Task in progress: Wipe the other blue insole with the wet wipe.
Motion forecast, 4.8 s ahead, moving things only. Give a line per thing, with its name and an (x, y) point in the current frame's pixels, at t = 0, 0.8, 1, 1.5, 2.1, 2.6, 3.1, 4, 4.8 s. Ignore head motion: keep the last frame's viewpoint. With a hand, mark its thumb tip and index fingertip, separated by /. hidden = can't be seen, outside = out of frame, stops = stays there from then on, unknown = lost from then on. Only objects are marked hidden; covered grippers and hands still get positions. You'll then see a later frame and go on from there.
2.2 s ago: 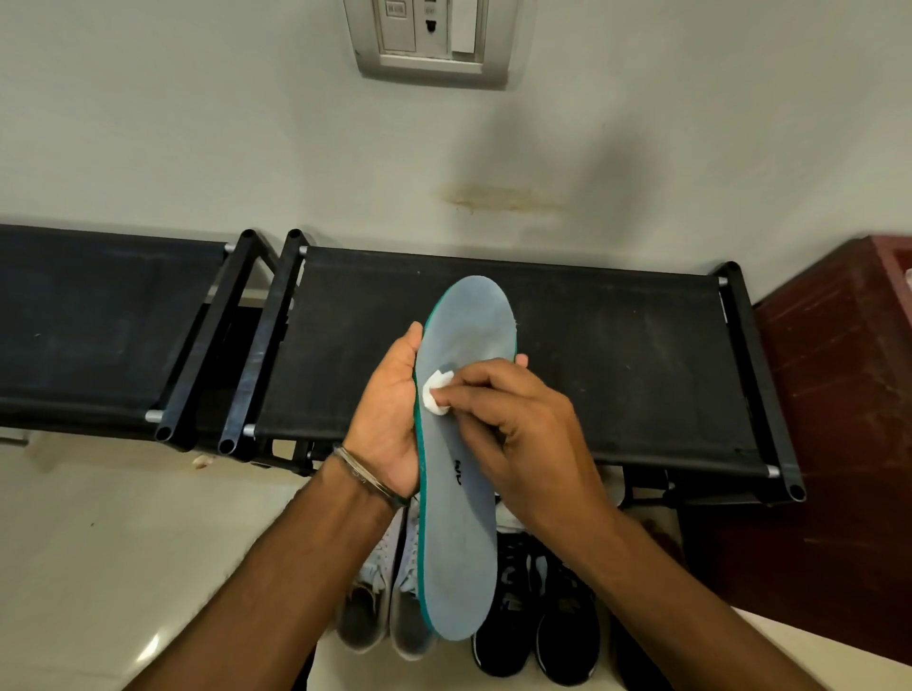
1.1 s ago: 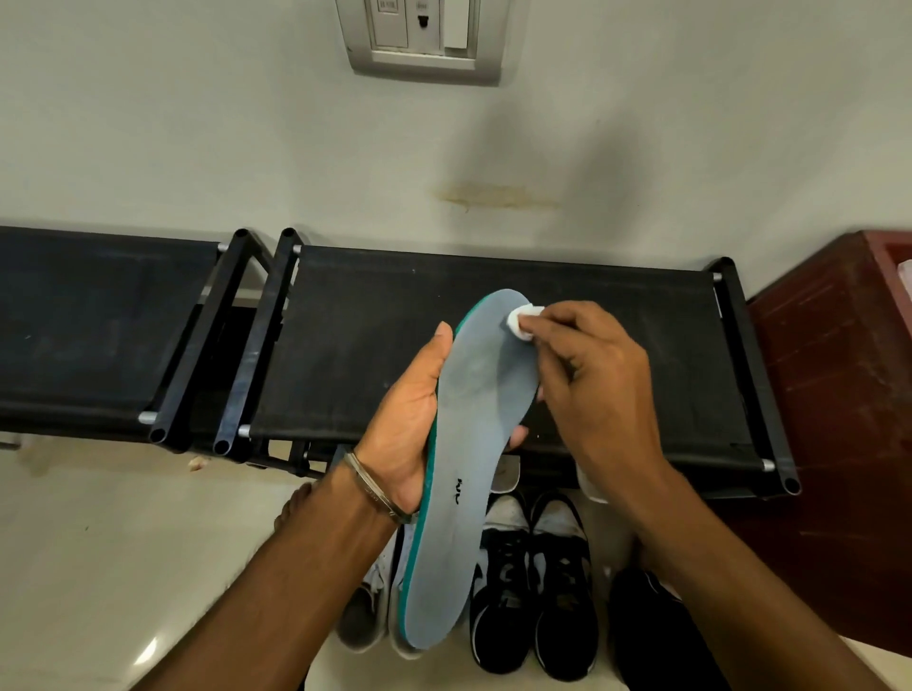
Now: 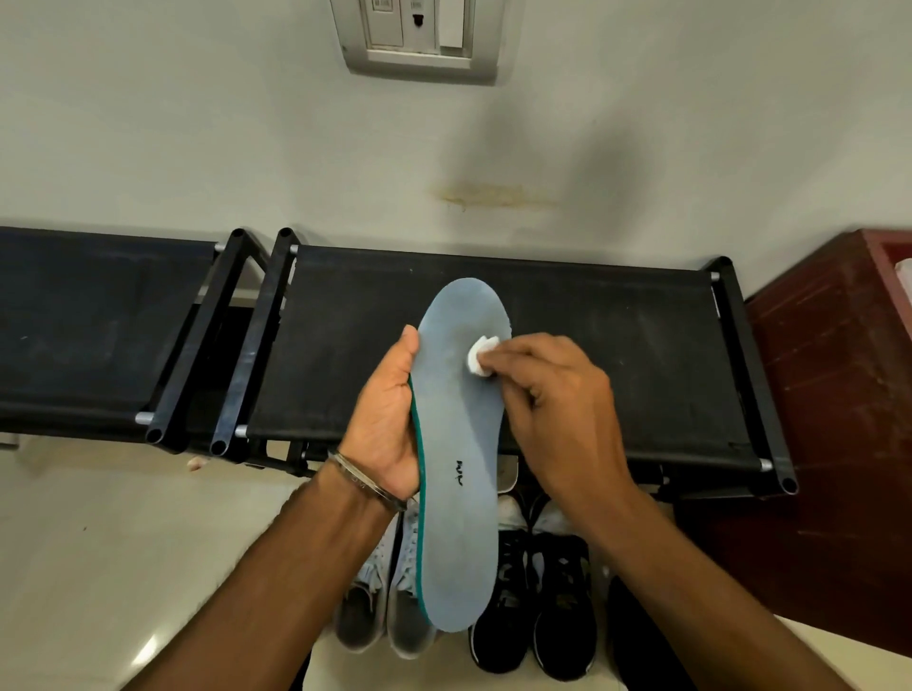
blue insole with teal edge: (459, 449) (467, 453) (449, 445) (470, 453) (471, 452) (463, 436) (453, 430) (466, 427) (439, 422)
white wet wipe: (482, 355) (491, 347) (440, 389) (501, 337) (486, 352) (465, 356) (431, 373) (461, 349) (420, 386)
left hand: (420, 332)/(486, 343) (420, 336)/(480, 343) (406, 329)/(467, 337) (423, 334)/(479, 341) (423, 337)/(487, 346) (430, 335)/(495, 341) (429, 333)/(496, 340) (445, 340)/(507, 350) (422, 332)/(486, 346)
right hand: (499, 377)/(491, 355) (516, 365)/(505, 347) (460, 411)/(453, 390) (514, 360)/(502, 340) (497, 375)/(486, 354) (477, 376)/(470, 352) (449, 389)/(436, 369) (476, 364)/(467, 343) (442, 404)/(425, 381)

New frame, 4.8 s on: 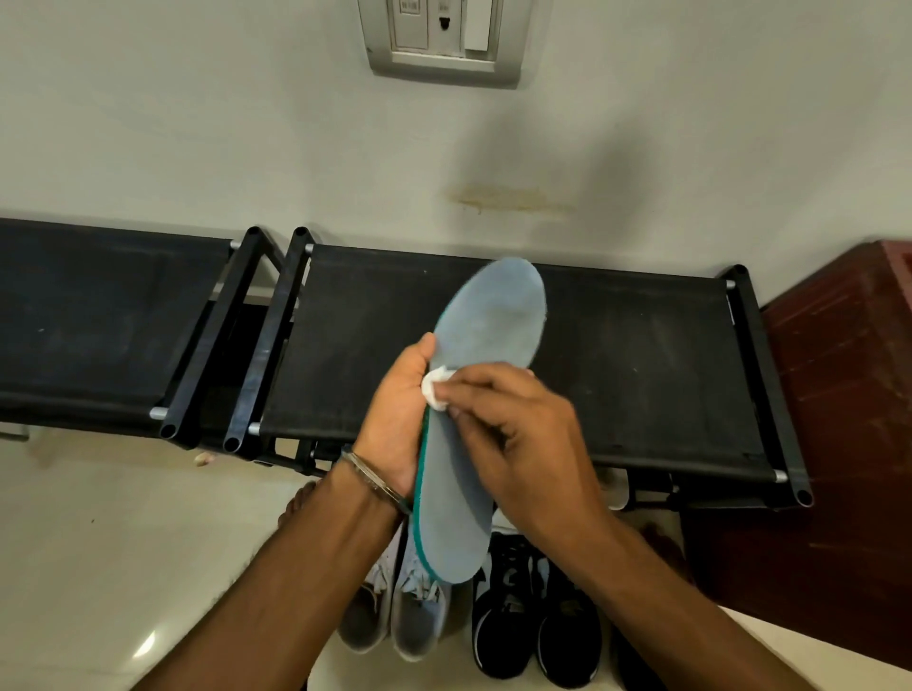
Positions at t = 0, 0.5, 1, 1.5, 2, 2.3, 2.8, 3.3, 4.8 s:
blue insole with teal edge: (453, 425) (452, 400) (475, 417) (467, 406) (471, 411) (471, 409) (478, 420) (468, 416) (478, 409)
white wet wipe: (436, 388) (430, 398) (477, 363) (432, 408) (524, 346) (508, 349) (507, 350) (505, 368) (480, 355)
left hand: (438, 333)/(502, 349) (410, 323)/(482, 333) (441, 339)/(507, 350) (434, 332)/(498, 343) (483, 341)/(496, 336) (488, 356)/(469, 326) (490, 351)/(494, 355) (481, 349)/(486, 368) (469, 343)/(505, 347)
right hand: (458, 406)/(441, 383) (462, 408)/(450, 388) (504, 381)/(483, 365) (462, 409)/(445, 396) (539, 338)/(528, 321) (526, 348)/(518, 335) (524, 344)/(520, 340) (518, 354)/(516, 351) (497, 377)/(483, 340)

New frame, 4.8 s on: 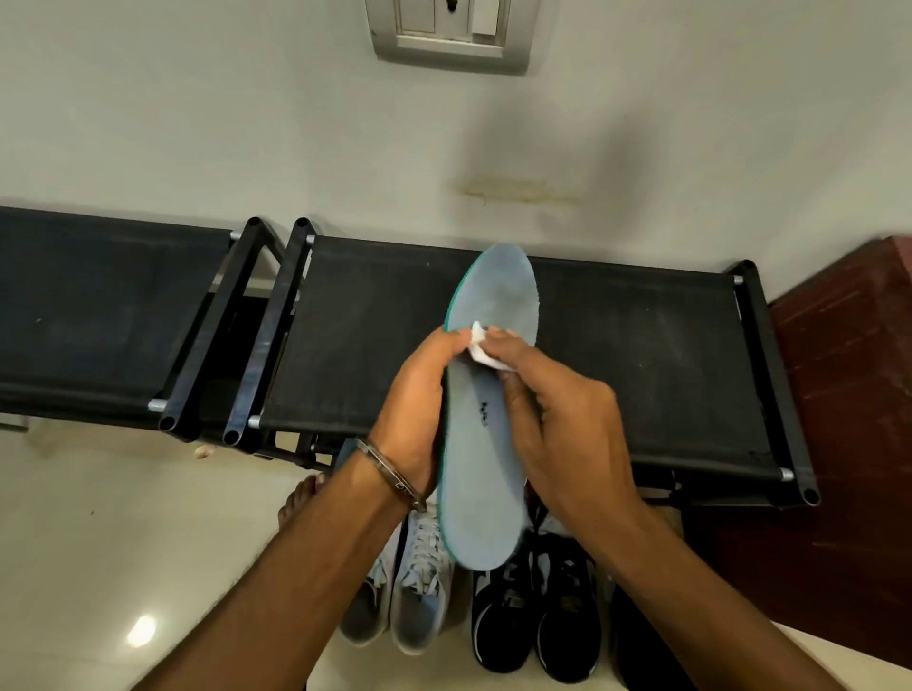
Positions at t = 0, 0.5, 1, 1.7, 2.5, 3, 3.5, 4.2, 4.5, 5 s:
blue insole with teal edge: (482, 405) (456, 401) (457, 399) (436, 377) (452, 411) (436, 373) (432, 373) (441, 370) (441, 372) (452, 381)
white wet wipe: (484, 349) (462, 342) (476, 334) (402, 400) (466, 331) (389, 392) (377, 407) (403, 381) (391, 391) (434, 350)
left hand: (474, 337)/(510, 341) (425, 320)/(487, 325) (427, 326)/(489, 327) (403, 317)/(461, 321) (422, 324)/(483, 324) (408, 320)/(458, 329) (403, 319)/(453, 328) (404, 321)/(455, 328) (404, 315)/(447, 329) (428, 332)/(477, 335)
right hand: (502, 372)/(488, 334) (430, 436)/(457, 329) (445, 416)/(470, 320) (406, 478)/(398, 375) (472, 393)/(477, 319) (399, 475)/(393, 375) (405, 477)/(388, 384) (422, 442)/(416, 359) (420, 453)/(408, 364) (438, 425)/(436, 341)

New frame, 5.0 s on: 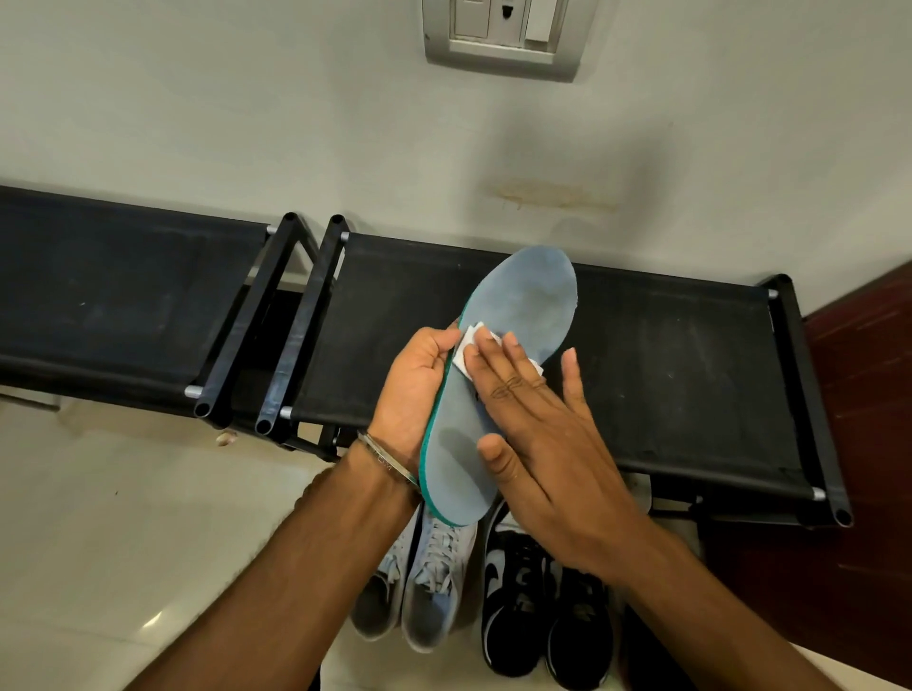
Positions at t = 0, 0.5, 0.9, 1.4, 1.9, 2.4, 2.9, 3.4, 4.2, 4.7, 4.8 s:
blue insole with teal edge: (484, 382) (501, 362) (505, 344) (502, 347) (496, 343) (494, 345) (466, 345) (447, 334) (425, 329) (460, 339) (438, 328)
white wet wipe: (475, 350) (478, 354) (482, 348) (491, 341) (476, 344) (477, 346) (433, 388) (427, 393) (409, 397) (431, 379) (418, 395)
left hand: (464, 332)/(511, 338) (463, 329)/(521, 334) (472, 325)/(529, 330) (458, 328)/(516, 331) (446, 326)/(504, 334) (449, 327)/(505, 337) (437, 328)/(480, 331) (424, 311)/(469, 307) (401, 312)/(442, 303) (428, 315)/(474, 318) (411, 307)/(452, 306)
right hand: (479, 424)/(474, 341) (482, 425)/(478, 342) (472, 427)/(473, 343) (473, 431)/(488, 335) (463, 438)/(475, 341) (457, 440)/(480, 338) (441, 471)/(430, 380) (443, 468)/(430, 383) (420, 486)/(415, 386) (443, 473)/(435, 373) (434, 490)/(426, 382)

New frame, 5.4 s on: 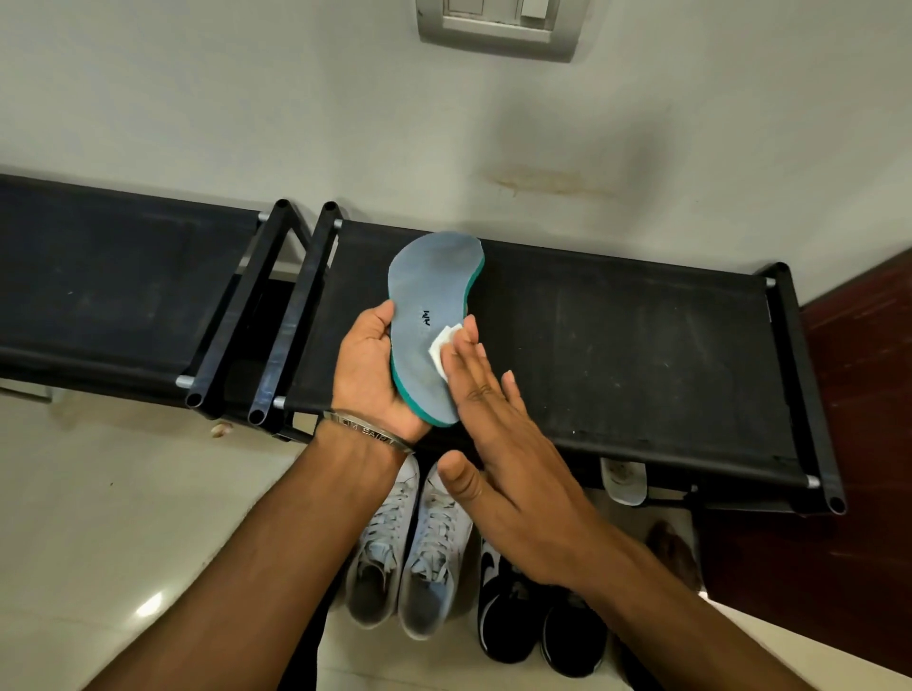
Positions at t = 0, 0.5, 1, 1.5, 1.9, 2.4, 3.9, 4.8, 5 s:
blue insole with teal edge: (429, 321) (426, 322) (404, 317) (471, 332) (516, 364) (460, 325) (511, 351) (505, 351) (503, 380)
white wet wipe: (445, 349) (445, 346) (401, 387) (432, 354) (510, 309) (418, 377) (480, 326) (457, 349) (512, 309)
left hand: (401, 299)/(446, 296) (397, 301)/(440, 297) (379, 291)/(410, 287) (440, 309)/(496, 319) (495, 329)/(547, 331) (420, 300)/(474, 316) (476, 316)/(537, 325) (468, 303)/(530, 327) (477, 313)/(531, 331)
right hand: (438, 442)/(455, 343) (436, 434)/(455, 341) (402, 489)/(411, 377) (438, 447)/(443, 346) (506, 386)/(513, 302) (441, 478)/(423, 366) (464, 433)/(481, 323) (460, 443)/(461, 338) (490, 401)/(506, 308)

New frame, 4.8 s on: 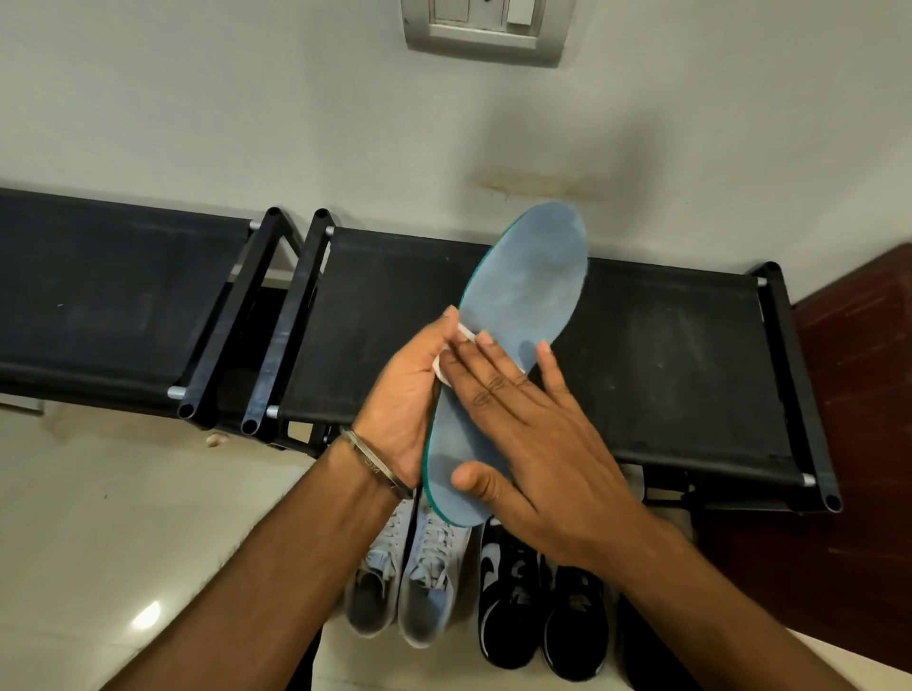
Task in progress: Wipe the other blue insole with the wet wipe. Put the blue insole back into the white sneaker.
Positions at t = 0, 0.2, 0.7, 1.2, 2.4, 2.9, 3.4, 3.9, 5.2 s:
blue insole with teal edge: (499, 356) (497, 385) (482, 383) (469, 384) (476, 467) (457, 575) (417, 639) (420, 535) (447, 456)
white wet wipe: (449, 356) (504, 314) (471, 343) (483, 378) (512, 502) (502, 629) (456, 676) (449, 546) (466, 438)
left hand: (460, 309)/(523, 332) (470, 319)/(524, 336) (448, 320)/(497, 340) (440, 323)/(482, 338) (442, 461)/(460, 426) (419, 590)/(440, 530) (384, 651)/(401, 591) (395, 525)/(403, 494) (431, 409)/(426, 411)
right hand: (454, 451)/(454, 344) (483, 408)/(498, 314) (478, 411)/(473, 337) (535, 411)/(488, 373) (516, 485)/(502, 477) (507, 609)/(488, 608) (460, 659)/(445, 649) (457, 531)/(448, 523) (477, 417)/(478, 419)

